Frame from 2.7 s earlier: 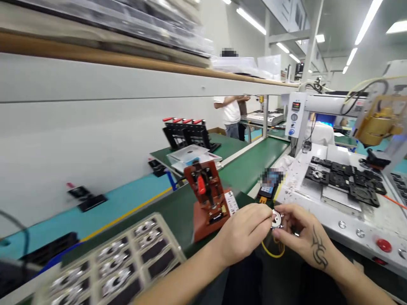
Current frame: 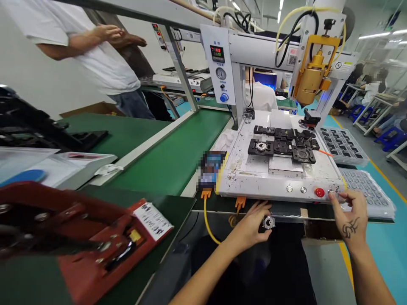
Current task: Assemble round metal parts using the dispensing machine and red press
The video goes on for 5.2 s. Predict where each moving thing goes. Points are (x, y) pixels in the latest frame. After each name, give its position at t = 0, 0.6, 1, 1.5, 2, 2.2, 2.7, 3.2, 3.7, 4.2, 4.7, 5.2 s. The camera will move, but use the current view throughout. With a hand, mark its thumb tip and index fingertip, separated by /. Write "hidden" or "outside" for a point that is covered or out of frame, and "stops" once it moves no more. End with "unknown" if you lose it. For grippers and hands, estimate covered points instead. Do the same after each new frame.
round silver metal housing: (269, 223) (276, 224) (275, 232) (274, 234) (274, 225) (273, 219) (276, 218) (257, 232) (254, 238) (253, 242) stops
small silver cover disc: hidden (279, 210) (278, 216) (278, 216) (286, 216) (289, 216) (298, 215) (276, 229) (271, 234) (272, 239) (263, 241) (256, 248)
left hand: (267, 234)/(271, 221) (275, 235)/(281, 221) (273, 242)/(281, 228) (273, 244)/(279, 232) (273, 235)/(278, 222) (271, 228)/(276, 215) (275, 224)/(278, 215) (264, 241)/(257, 224) (251, 238)/(255, 224) (248, 240)/(256, 227) (247, 243)/(255, 227) (250, 246)/(258, 228)
right hand: (329, 197)/(335, 199) (286, 212)/(279, 208) (281, 218)/(275, 216) (282, 219)/(275, 213) (291, 238)/(286, 238) (292, 227)/(287, 229) (301, 212)/(299, 215) (278, 227)/(271, 222) (271, 228)/(272, 230) (273, 231)/(279, 241) (265, 235)/(273, 242) (258, 240)/(266, 248)

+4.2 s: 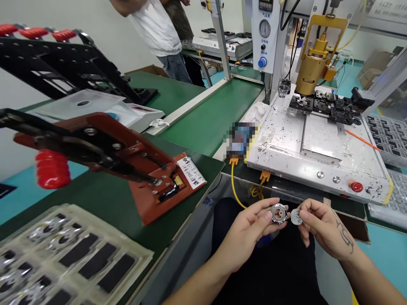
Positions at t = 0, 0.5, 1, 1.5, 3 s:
round silver metal housing: (279, 213) (278, 214) (279, 216) (279, 216) (265, 209)
small silver cover disc: (296, 217) (287, 216) (280, 219) (280, 219) (265, 209)
left hand: (275, 210)/(281, 201) (274, 213)/(280, 201) (277, 216)/(283, 202) (277, 217)/(285, 204) (266, 215)/(265, 214)
right hand: (298, 210)/(302, 220) (291, 211)/(296, 220) (284, 214)/(289, 223) (283, 214)/(289, 222) (266, 212)/(267, 213)

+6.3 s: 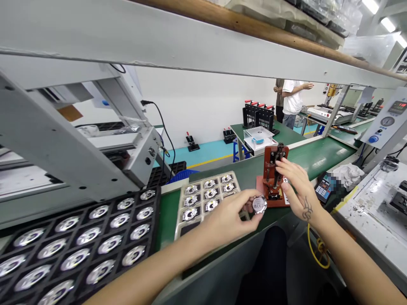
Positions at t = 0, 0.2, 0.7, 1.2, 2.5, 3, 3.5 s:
round silver metal housing with cover: (259, 204) (271, 211) (283, 221) (285, 222) (291, 218) stops
left hand: (255, 212)/(262, 199) (267, 218)/(275, 204) (284, 232)/(290, 215) (290, 235)/(295, 218) (301, 224)/(290, 223) (306, 223)/(291, 223) (307, 224)/(292, 225)
right hand: (284, 185)/(274, 174) (292, 201)/(283, 195) (295, 217)/(284, 218) (300, 218)/(288, 220) (302, 223)/(300, 214) (304, 220)/(299, 214) (305, 221)/(300, 215)

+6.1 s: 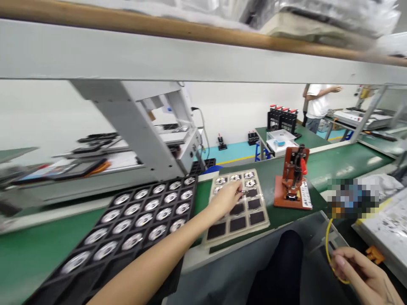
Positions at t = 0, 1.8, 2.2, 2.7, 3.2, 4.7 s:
left hand: (243, 191)/(243, 193) outside outside (404, 212)/outside (405, 286)/outside outside
right hand: (334, 261)/(331, 265) outside outside outside unknown

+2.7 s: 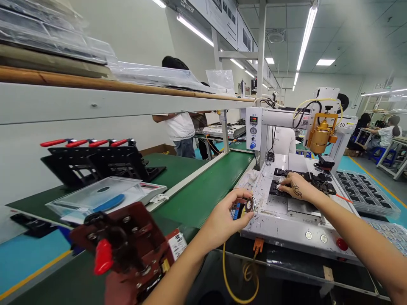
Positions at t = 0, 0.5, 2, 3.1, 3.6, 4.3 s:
round silver metal housing: (249, 205) (274, 253) (289, 292) (288, 289) (282, 294) (285, 294)
round silver metal housing: (280, 186) (285, 168) stops
left hand: (251, 212)/(251, 198) (276, 264)/(275, 244) outside/(292, 288) (285, 304)/(290, 283) outside/(285, 292) outside/(286, 293)
right hand: (279, 187)/(282, 189) (357, 230)/(359, 230) (304, 283)/(291, 277) (295, 260)/(292, 261) (296, 284)/(285, 277) (336, 219)/(333, 210)

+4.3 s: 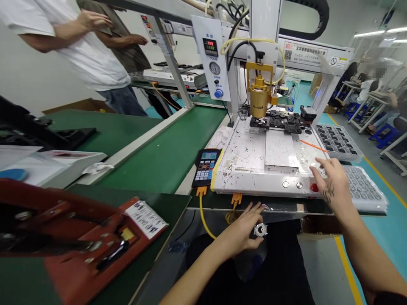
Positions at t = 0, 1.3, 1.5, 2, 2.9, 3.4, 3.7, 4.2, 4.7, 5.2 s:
round silver metal housing: (261, 230) (253, 229) (255, 230) (265, 258) (262, 237) (249, 238) (246, 239) (244, 242) stops
small silver cover disc: hidden hidden hidden hidden (299, 224) (270, 225) (268, 234) (264, 239) stops
left hand: (258, 240)/(262, 229) (253, 239)/(255, 229) (252, 237)/(254, 228) (261, 272)/(266, 257) (266, 247)/(259, 230) (247, 239)/(251, 226) (240, 240)/(248, 225) (236, 243)/(246, 226) stops
right hand: (311, 169)/(309, 162) (263, 227)/(257, 230) (293, 228)/(289, 227) unknown

